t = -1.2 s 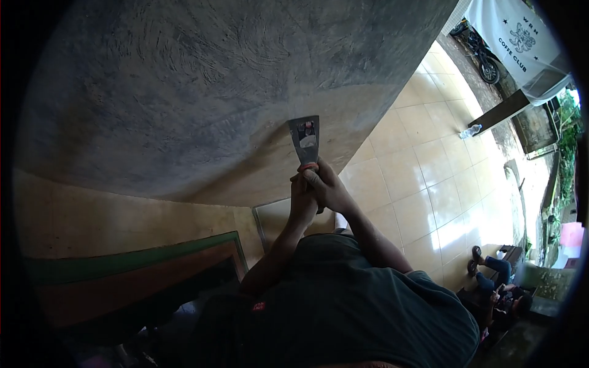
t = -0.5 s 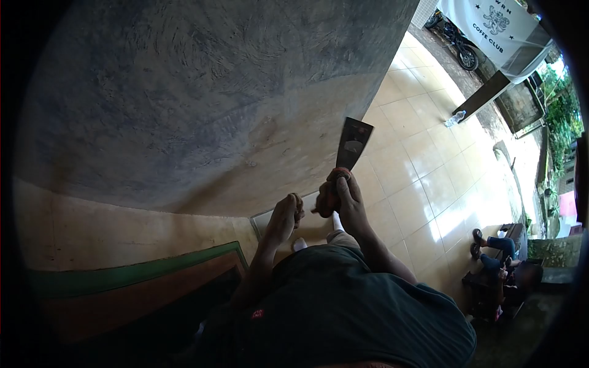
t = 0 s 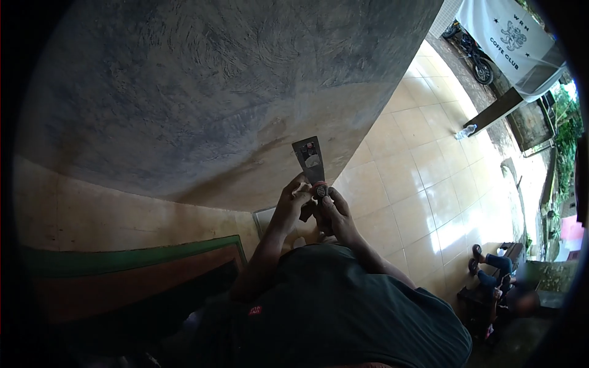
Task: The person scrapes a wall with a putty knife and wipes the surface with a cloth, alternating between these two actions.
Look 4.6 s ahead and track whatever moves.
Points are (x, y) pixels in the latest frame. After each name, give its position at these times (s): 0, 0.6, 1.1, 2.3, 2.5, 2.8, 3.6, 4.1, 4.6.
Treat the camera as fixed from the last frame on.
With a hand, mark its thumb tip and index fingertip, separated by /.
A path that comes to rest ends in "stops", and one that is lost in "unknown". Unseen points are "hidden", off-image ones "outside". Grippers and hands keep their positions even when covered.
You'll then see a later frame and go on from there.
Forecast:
metal putty knife with red and black handle: (314, 171) (310, 151) (311, 154) (311, 151) (309, 152) (308, 149) (312, 144) (309, 147) (312, 149)
left hand: (303, 182)/(314, 179) (329, 166)/(327, 170) (326, 165)/(324, 174) (328, 161)/(325, 173) (328, 160)/(327, 169) (324, 161)/(324, 169) (327, 155)/(327, 163) (324, 158)/(325, 164) (327, 162)/(328, 165)
right hand: (326, 196)/(315, 190) (321, 175)/(313, 171) (319, 177)/(312, 173) (317, 176)/(309, 174) (316, 175)/(310, 172) (316, 174)/(310, 173) (319, 171)/(313, 172) (319, 173)/(313, 168) (321, 176)/(315, 182)

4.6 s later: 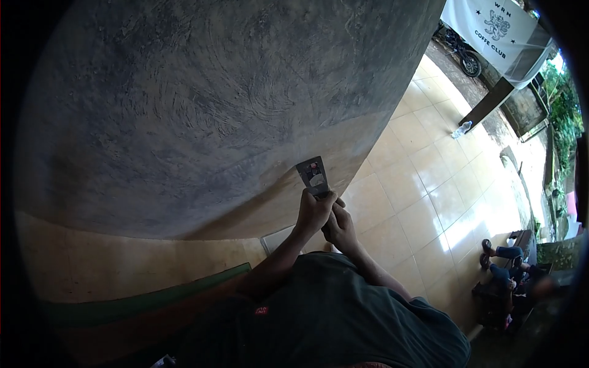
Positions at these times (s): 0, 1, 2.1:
metal putty knife with red and black handle: (316, 183) (314, 165) (314, 179)
left hand: (332, 195)/(334, 198) (334, 178)/(337, 187) (331, 191)/(334, 196)
right hand: (327, 209)/(322, 215) (326, 196)/(323, 209) (326, 208)/(320, 216)

